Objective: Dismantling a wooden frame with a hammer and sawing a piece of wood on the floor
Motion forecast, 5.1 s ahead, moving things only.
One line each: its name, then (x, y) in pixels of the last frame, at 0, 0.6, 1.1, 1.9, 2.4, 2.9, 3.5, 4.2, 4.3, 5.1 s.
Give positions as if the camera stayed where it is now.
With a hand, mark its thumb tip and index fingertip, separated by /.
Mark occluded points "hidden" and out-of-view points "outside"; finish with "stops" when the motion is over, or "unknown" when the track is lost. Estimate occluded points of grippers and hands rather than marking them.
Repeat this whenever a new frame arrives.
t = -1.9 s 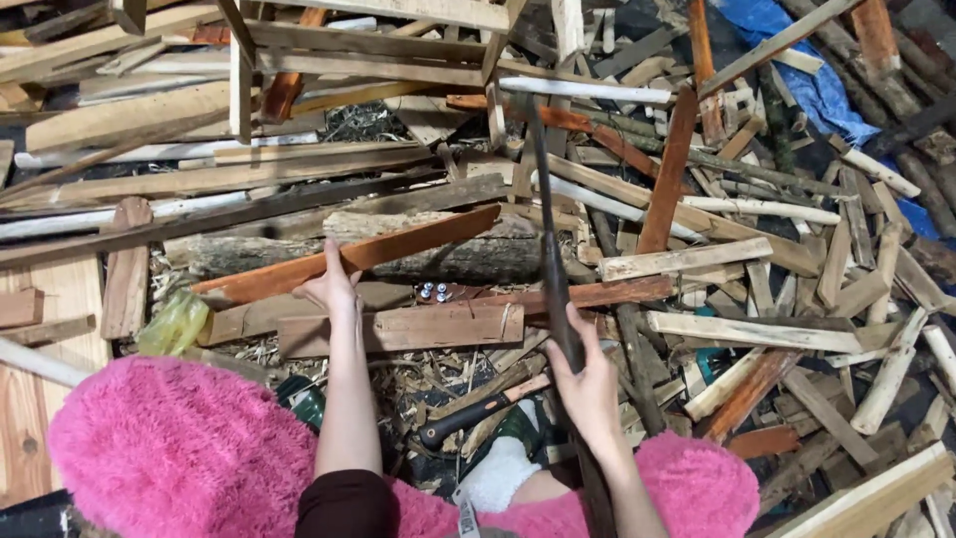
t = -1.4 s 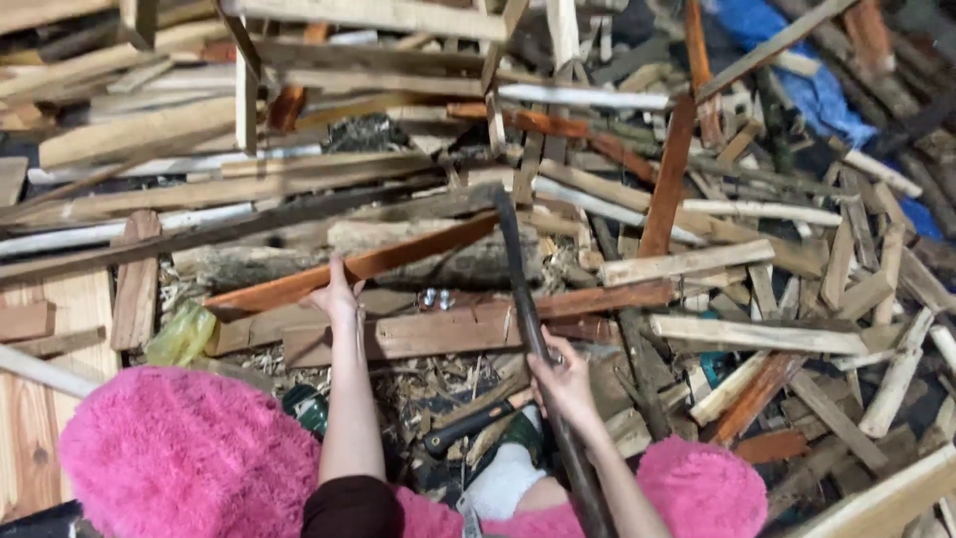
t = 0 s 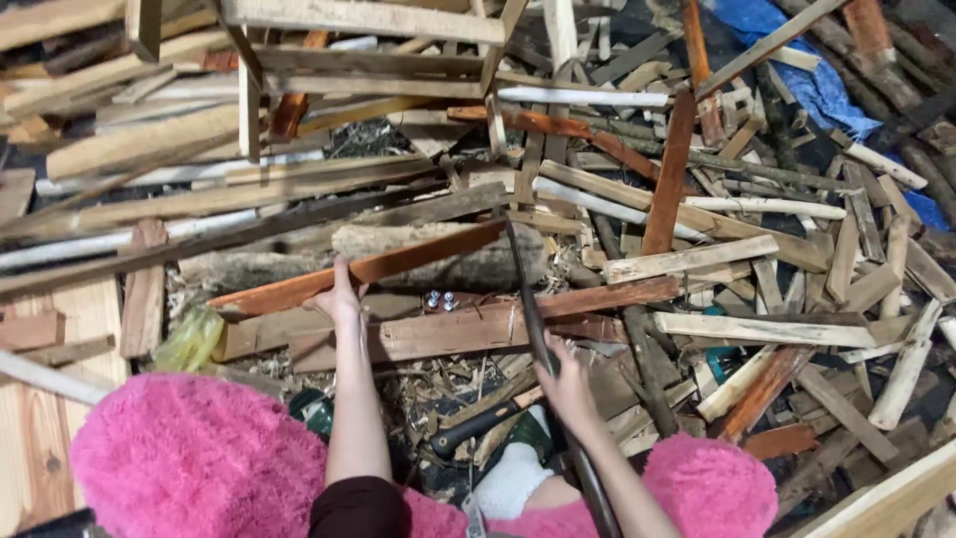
long-handled billhook machete: (545, 359) (567, 277) (552, 356) (550, 358) (568, 306) (556, 319) (547, 355) (545, 361) (547, 360) (553, 341)
left hand: (341, 253)/(316, 286) (337, 261)/(305, 303) (341, 268)/(326, 293) (353, 258)/(327, 288) (350, 259)/(317, 295) (351, 255)/(317, 299) (346, 258)/(313, 296) (348, 256)/(312, 295) (351, 257)/(320, 287) (335, 273)/(335, 290)
right hand: (532, 364)/(539, 336) (554, 329)/(568, 288) (545, 342)/(551, 323) (545, 361)/(552, 336) (553, 338)/(566, 298) (548, 335)/(559, 303) (546, 364)/(553, 338) (537, 366)/(550, 334) (535, 364)/(546, 342) (545, 363)/(560, 324)

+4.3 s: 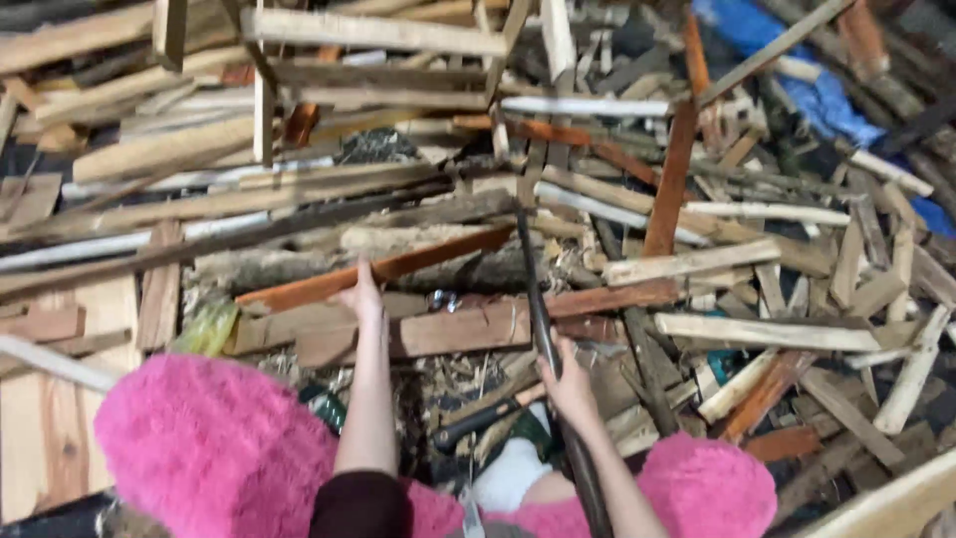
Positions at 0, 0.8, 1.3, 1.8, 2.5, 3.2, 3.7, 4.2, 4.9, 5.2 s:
long-handled billhook machete: (551, 359) (556, 338) (546, 349) (574, 268) (584, 260) (559, 328) (549, 352) (546, 349) (539, 345) (550, 307)
left hand: (363, 256)/(332, 286) (347, 271)/(347, 288) (359, 271)/(353, 292) (348, 273)/(337, 295) (344, 281)/(335, 299) (359, 275)/(356, 292) (363, 276)/(358, 273) (352, 272)/(346, 290) (350, 273)/(344, 284) (353, 281)/(336, 287)
right hand: (539, 362)/(550, 341) (548, 358)/(564, 321) (543, 355)/(548, 330) (565, 308)/(589, 258) (573, 289)/(597, 238) (552, 364)/(572, 306) (553, 375)/(549, 371) (543, 374)/(554, 356) (536, 369)/(552, 324) (534, 326)/(552, 334)

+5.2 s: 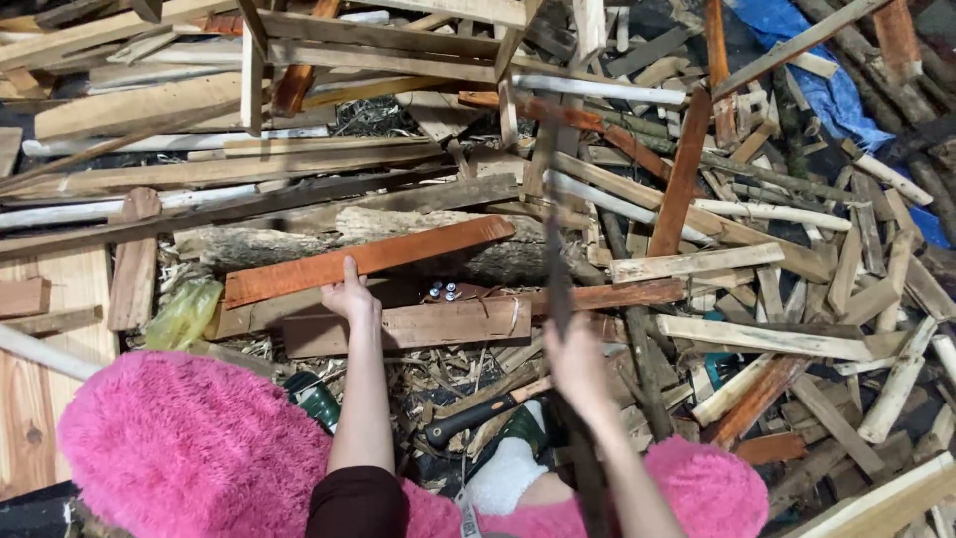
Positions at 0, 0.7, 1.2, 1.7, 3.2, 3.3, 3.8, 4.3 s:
reddish-orange wooden plank: (369, 259) (377, 252) (377, 272) (384, 275) (388, 271) (388, 271) (406, 293) (349, 260)
long-handled billhook machete: (562, 306) (547, 339) (532, 348) (529, 340) (541, 350) (541, 350) (529, 338) (537, 293)
left hand: (347, 262)/(329, 267) (342, 243)/(344, 247) (415, 250)/(381, 237) (419, 269)/(392, 244) (399, 155)/(395, 159) (406, 216)/(394, 212) (431, 291)/(417, 270) (389, 250)/(384, 227)
right hand: (542, 324)/(559, 333) (539, 355)/(543, 371) (524, 367)/(538, 370) (511, 369)/(530, 326) unknown

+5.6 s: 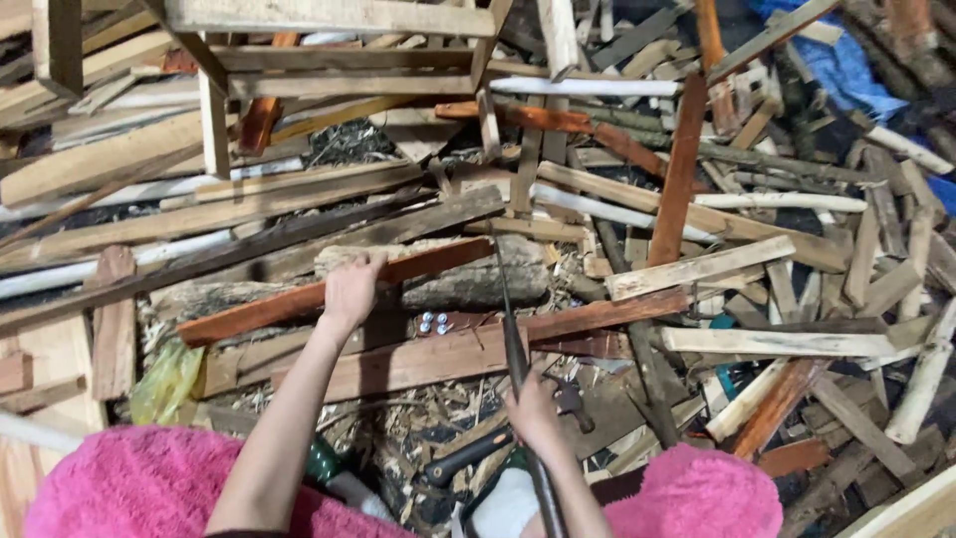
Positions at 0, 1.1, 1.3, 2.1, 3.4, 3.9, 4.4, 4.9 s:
reddish-orange wooden plank: (338, 290) (339, 304) (338, 307) (337, 307) (331, 310) (334, 312) (328, 302) (332, 313)
long-handled billhook machete: (520, 381) (529, 382) (543, 321) (540, 333) (526, 390) (543, 335) (527, 392) (529, 379)
left hand: (370, 277)/(377, 261) (382, 295)/(380, 275) (384, 298)/(380, 277) (375, 291)/(380, 276) (371, 285)/(380, 277) (377, 294)/(377, 282) (376, 278)/(381, 271) (378, 301)/(375, 285)
right hand: (515, 390)/(523, 382) (511, 379)/(520, 376) (520, 343)/(543, 337) (518, 348)/(534, 346) (513, 375)/(516, 393) (517, 346)/(531, 358) (508, 374)/(513, 393) (508, 370)/(518, 381)

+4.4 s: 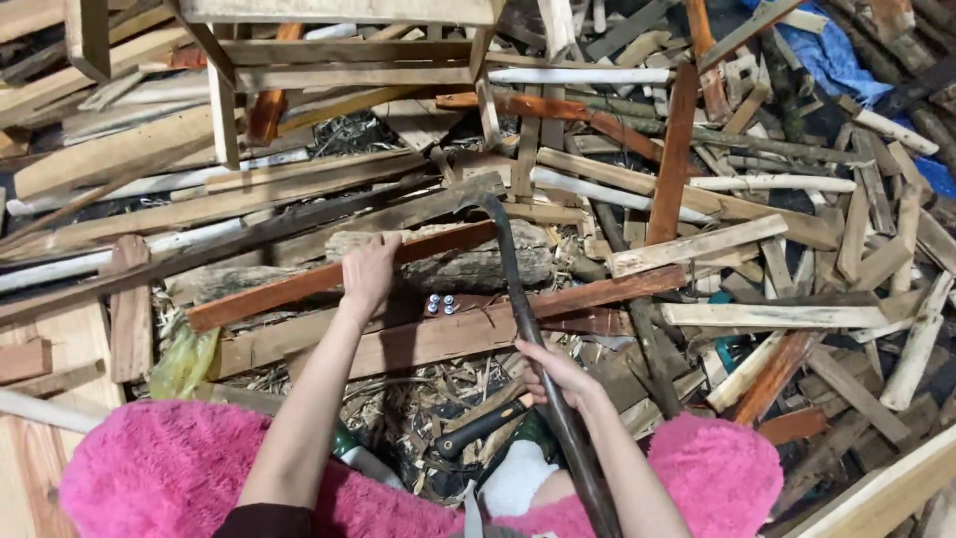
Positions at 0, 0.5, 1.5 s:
reddish-orange wooden plank: (344, 273) (347, 285) (356, 290)
left hand: (388, 252)/(393, 245) (390, 275)/(387, 260) (381, 271)/(387, 253)
right hand: (519, 338)/(524, 357) (520, 333)/(529, 345) (528, 347)/(533, 338)

